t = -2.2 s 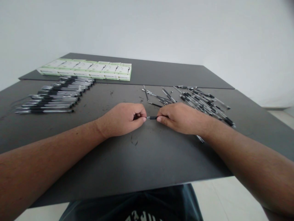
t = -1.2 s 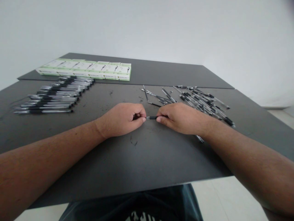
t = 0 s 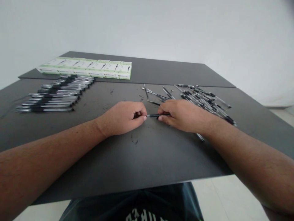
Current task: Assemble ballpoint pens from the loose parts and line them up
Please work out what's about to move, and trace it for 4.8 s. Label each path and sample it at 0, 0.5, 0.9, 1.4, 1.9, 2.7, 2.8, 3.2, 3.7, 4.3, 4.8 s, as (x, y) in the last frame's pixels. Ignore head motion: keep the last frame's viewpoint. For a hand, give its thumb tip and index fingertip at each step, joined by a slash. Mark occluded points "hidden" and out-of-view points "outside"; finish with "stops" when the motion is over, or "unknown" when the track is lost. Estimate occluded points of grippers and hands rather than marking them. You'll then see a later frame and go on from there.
clear ballpoint pen with black grip: (156, 115) (155, 115) (155, 115) (155, 116) (155, 116) (155, 116) (154, 116) (154, 116) (155, 116) (155, 116) (165, 94)
left hand: (144, 117)/(143, 118) (144, 117)/(143, 118) (144, 118)/(143, 118) (144, 118)/(143, 118) (144, 118)/(143, 119) (143, 118)/(143, 119) (143, 118)/(143, 119) (144, 118)/(143, 119) (144, 118)/(143, 118) (143, 118)/(143, 119) (144, 112)/(144, 112)
right hand: (160, 118)/(160, 117) (159, 116)/(161, 118) (159, 117)/(160, 119) (159, 118)/(159, 118) (160, 118)/(161, 119) (159, 118)/(161, 120) (158, 118)/(159, 118) (158, 119)/(158, 118) (159, 119)/(160, 120) (158, 117)/(161, 121) (167, 95)/(167, 102)

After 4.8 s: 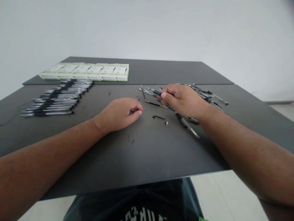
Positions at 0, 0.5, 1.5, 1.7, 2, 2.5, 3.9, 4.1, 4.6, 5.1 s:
clear ballpoint pen with black grip: (160, 94) (157, 95) (155, 99) (154, 102) (153, 107) (151, 112) (150, 115) stops
small silver pen tip cone: (167, 123) (168, 124) hidden hidden hidden (139, 112) (144, 115) stops
left hand: (140, 112)/(141, 112) (163, 124)/(167, 123) (147, 123)/(146, 125) (134, 116)/(133, 116) (133, 111)/(132, 110) (136, 114)/(136, 114) (141, 118)/(141, 117) stops
right hand: (162, 95)/(162, 102) (160, 96)/(160, 100) (159, 101)/(157, 103) (157, 103)/(156, 105) (157, 109)/(156, 110) (155, 113)/(155, 115) (153, 115)/(156, 119) (154, 113)/(155, 118) (155, 117)/(154, 114) (155, 117)/(156, 117)

